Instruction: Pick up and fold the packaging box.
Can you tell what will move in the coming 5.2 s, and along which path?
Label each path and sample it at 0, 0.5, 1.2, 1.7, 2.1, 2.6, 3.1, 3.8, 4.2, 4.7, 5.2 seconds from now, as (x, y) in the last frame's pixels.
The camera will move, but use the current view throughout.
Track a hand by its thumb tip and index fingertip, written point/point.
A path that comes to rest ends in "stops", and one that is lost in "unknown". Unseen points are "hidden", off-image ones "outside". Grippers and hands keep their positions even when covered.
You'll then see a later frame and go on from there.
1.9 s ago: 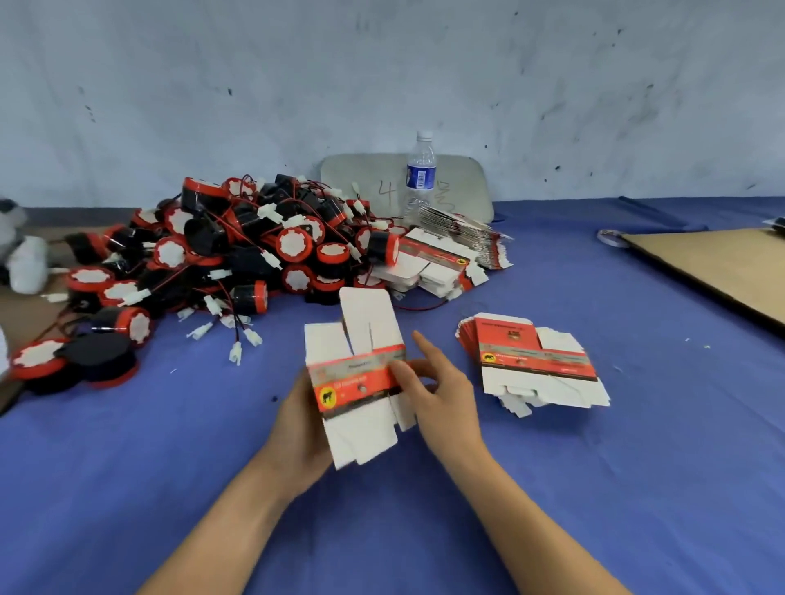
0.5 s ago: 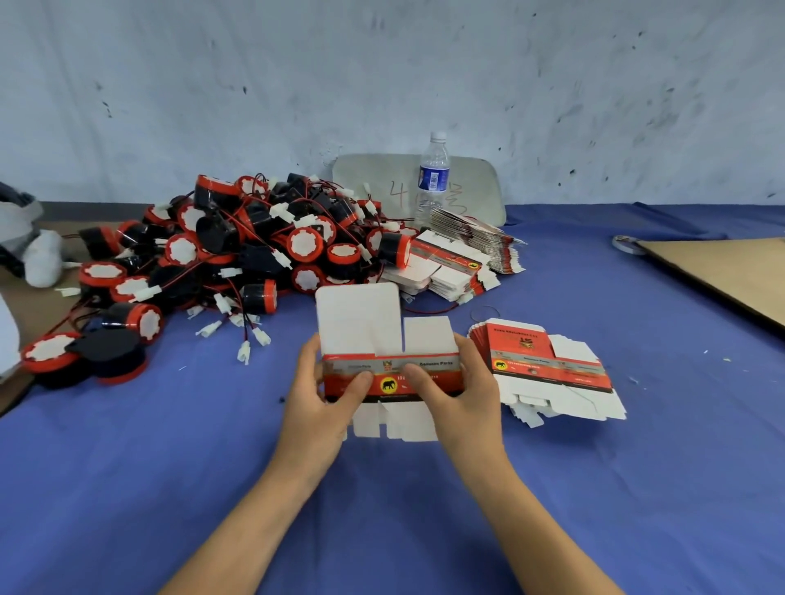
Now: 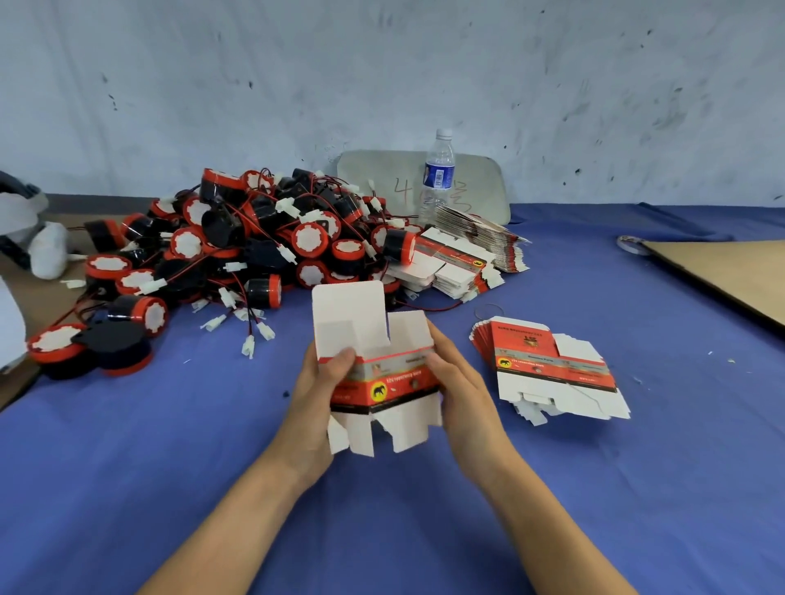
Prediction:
red and white packaging box: (378, 378) (362, 376) (400, 353) (396, 366) (388, 370) (394, 378) (378, 385) (401, 388) (393, 391) (402, 360) (382, 376)
left hand: (360, 348)/(357, 328) (333, 345)/(358, 327) (354, 352)/(349, 307) (368, 359)/(359, 317) (357, 361)/(361, 338) (363, 370)/(379, 332) (352, 353)/(366, 337) (369, 378)/(376, 309) (390, 374)/(368, 309) (433, 413)/(414, 332) (406, 414)/(395, 350)
right hand: (420, 356)/(410, 319) (420, 401)/(388, 336) (403, 374)/(407, 333) (428, 349)/(392, 346) (421, 357)/(397, 328) (417, 354)/(402, 339) (413, 362)/(396, 313) (427, 347)/(405, 349) (414, 357)/(399, 352) (435, 350)/(419, 322) (418, 351)/(401, 352)

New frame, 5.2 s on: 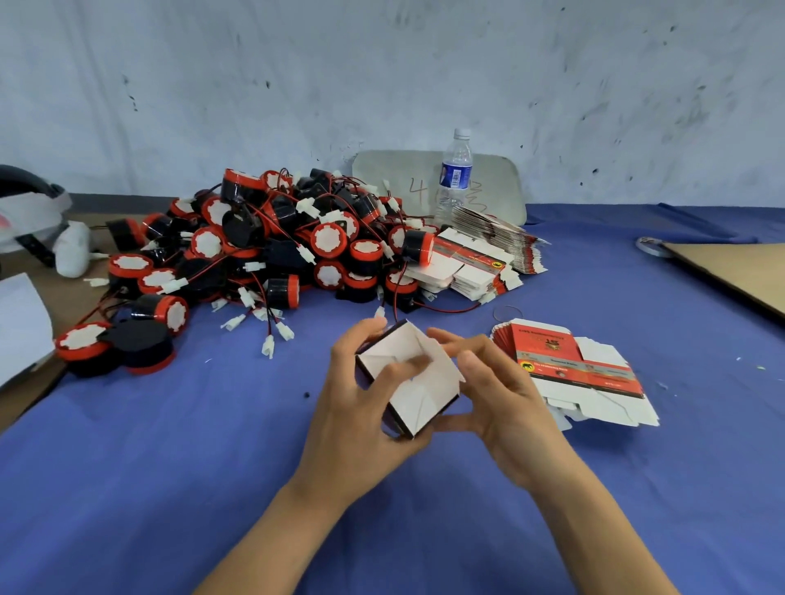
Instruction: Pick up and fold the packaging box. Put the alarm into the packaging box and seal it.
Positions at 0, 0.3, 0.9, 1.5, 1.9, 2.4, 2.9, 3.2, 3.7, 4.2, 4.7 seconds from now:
red and white packaging box: (408, 379) (421, 390) (428, 393) (421, 383) (430, 401) (429, 373) (414, 377) (418, 376) (428, 385) (422, 393) (419, 387)
red and black wired alarm: (418, 247) (418, 247) (418, 247) (418, 247) (418, 247) (418, 247) (418, 247) (417, 248) (494, 235) (424, 345) (414, 372)
left hand: (431, 418)/(422, 353) (450, 427)/(423, 358) (444, 429)/(437, 332) (455, 418)/(389, 301) (465, 449)/(416, 315) (436, 408)/(359, 306) (414, 412)/(390, 356) (419, 411)/(394, 359) (425, 421)/(403, 364) (428, 419)/(405, 366) (429, 422)/(403, 359)
right hand: (448, 355)/(429, 355) (430, 382)/(424, 333) (423, 381)/(429, 334) (431, 378)/(443, 323) (445, 429)/(430, 325) (431, 413)/(385, 356) (494, 281)/(484, 263) (421, 233)/(455, 238) (475, 239)/(493, 229) (421, 372)/(414, 298) (425, 385)/(398, 340)

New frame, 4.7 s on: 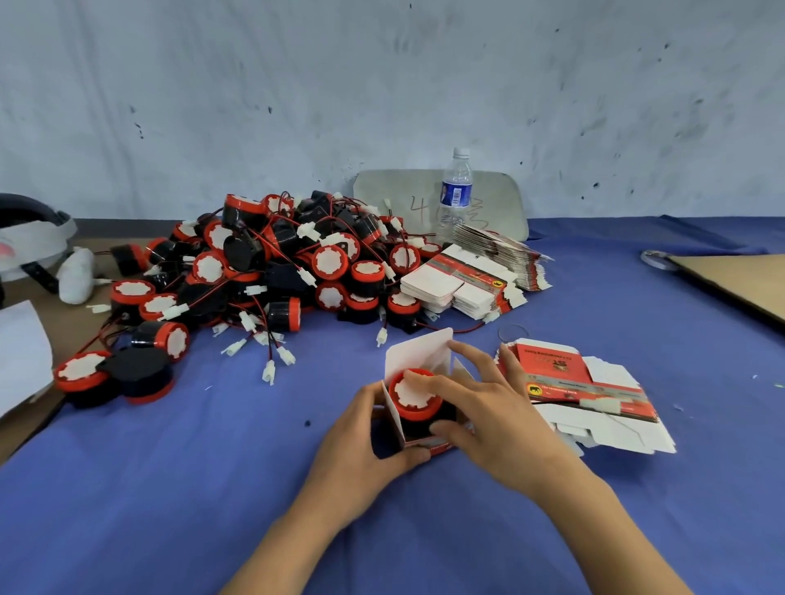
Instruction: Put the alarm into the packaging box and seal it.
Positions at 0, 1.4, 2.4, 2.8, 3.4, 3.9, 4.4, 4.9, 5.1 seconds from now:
red and white packaging box: (423, 415) (428, 409) (411, 397) (405, 390) (400, 390) (404, 389) (423, 393) (420, 403) (410, 410)
red and black wired alarm: (417, 400) (424, 410) (410, 399) (400, 393) (393, 391) (394, 389) (412, 400) stops
left hand: (434, 452)/(405, 386) (425, 446)/(418, 407) (392, 438)/(422, 397) (405, 451)/(413, 375) (424, 446)/(413, 374) (426, 445)/(414, 368) (407, 420)/(395, 357) (406, 425)/(409, 390) (399, 417)/(401, 393)
right hand: (430, 413)/(400, 366) (499, 365)/(477, 365) (436, 378)/(438, 388) (435, 414)/(437, 403) (417, 381)/(417, 369) (424, 404)/(415, 367) (435, 372)/(492, 308) (441, 363)/(418, 357) (420, 390)/(409, 366)

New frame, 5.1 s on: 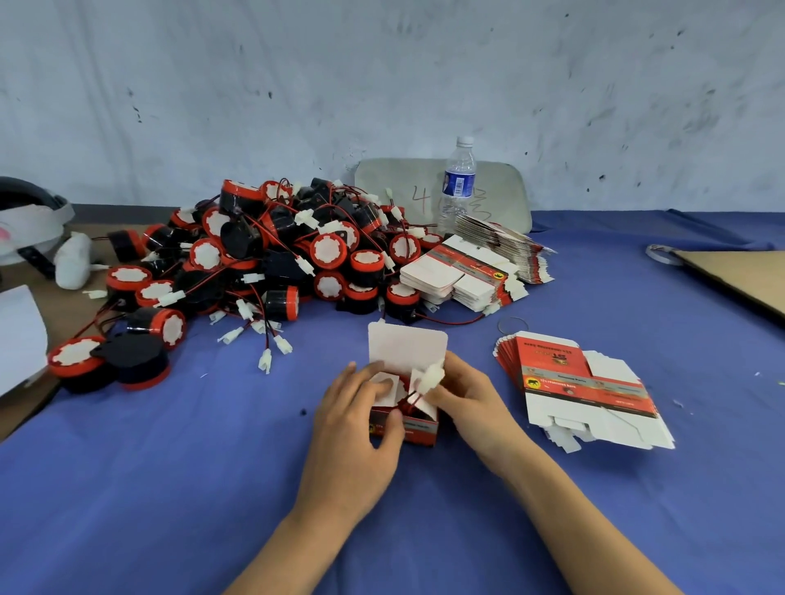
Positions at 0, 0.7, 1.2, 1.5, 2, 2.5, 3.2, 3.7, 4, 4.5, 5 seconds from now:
red and white packaging box: (406, 401) (413, 409) (411, 412) (414, 411) (413, 406) (417, 414) (414, 413) (403, 407) (402, 409) (398, 406) (397, 402)
left hand: (395, 407)/(397, 384) (418, 406)/(419, 415) (426, 418)/(423, 407) (442, 431)/(432, 414) (440, 434)/(440, 437) (438, 433)/(428, 415) (419, 421)/(432, 419) (395, 402)/(385, 380) (378, 402)/(383, 385) (361, 398)/(374, 381) (361, 405)/(372, 380)
right hand: (417, 381)/(406, 357) (413, 380)/(404, 375) (410, 377)/(401, 379) (418, 381)/(414, 392) (416, 366)/(404, 371) (416, 380)/(404, 375) (409, 380)/(401, 360) (402, 399)/(394, 373) (403, 403)/(392, 379) (395, 409)/(381, 384) (393, 422)/(385, 389)

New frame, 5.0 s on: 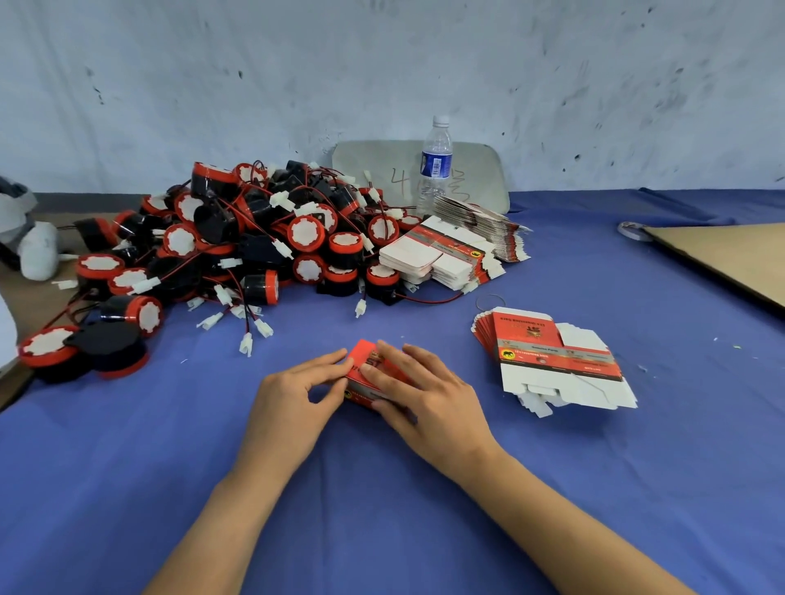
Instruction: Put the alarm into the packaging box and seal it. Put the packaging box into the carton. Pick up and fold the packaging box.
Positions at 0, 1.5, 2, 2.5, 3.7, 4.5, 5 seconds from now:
red and white packaging box: (559, 358) (559, 358) (557, 358) (569, 353) (372, 355) (363, 375) (379, 355)
left hand: (343, 382)/(353, 358) (324, 366)/(344, 359) (329, 369)/(350, 366) (332, 369)/(354, 368) (327, 343)/(351, 335) (327, 354)/(351, 346) (365, 367)/(354, 343)

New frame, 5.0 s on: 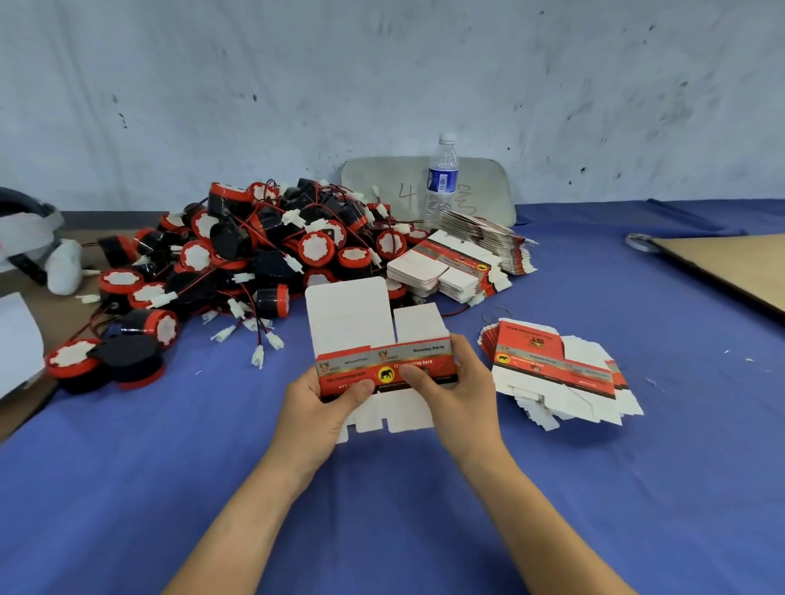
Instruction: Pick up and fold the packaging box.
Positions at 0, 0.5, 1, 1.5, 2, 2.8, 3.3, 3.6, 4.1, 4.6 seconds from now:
red and white packaging box: (386, 367) (354, 348) (374, 363) (393, 388) (372, 400) (384, 398) (382, 405) (395, 384) stops
left hand: (373, 379)/(362, 355) (348, 351)/(328, 315) (301, 326)/(363, 346) (364, 365)/(368, 343) (342, 378)/(359, 338) (363, 360)/(386, 353) (397, 382)/(362, 355) (447, 423)/(339, 316) (414, 427)/(368, 336) (423, 423)/(363, 318)
right hand: (398, 367)/(415, 342) (414, 355)/(395, 322) (363, 405)/(390, 342) (422, 339)/(393, 339) (403, 374)/(394, 306) (390, 383)/(384, 323) (380, 386)/(374, 343) (394, 372)/(410, 306) (391, 373)/(398, 323) (406, 352)/(398, 318)

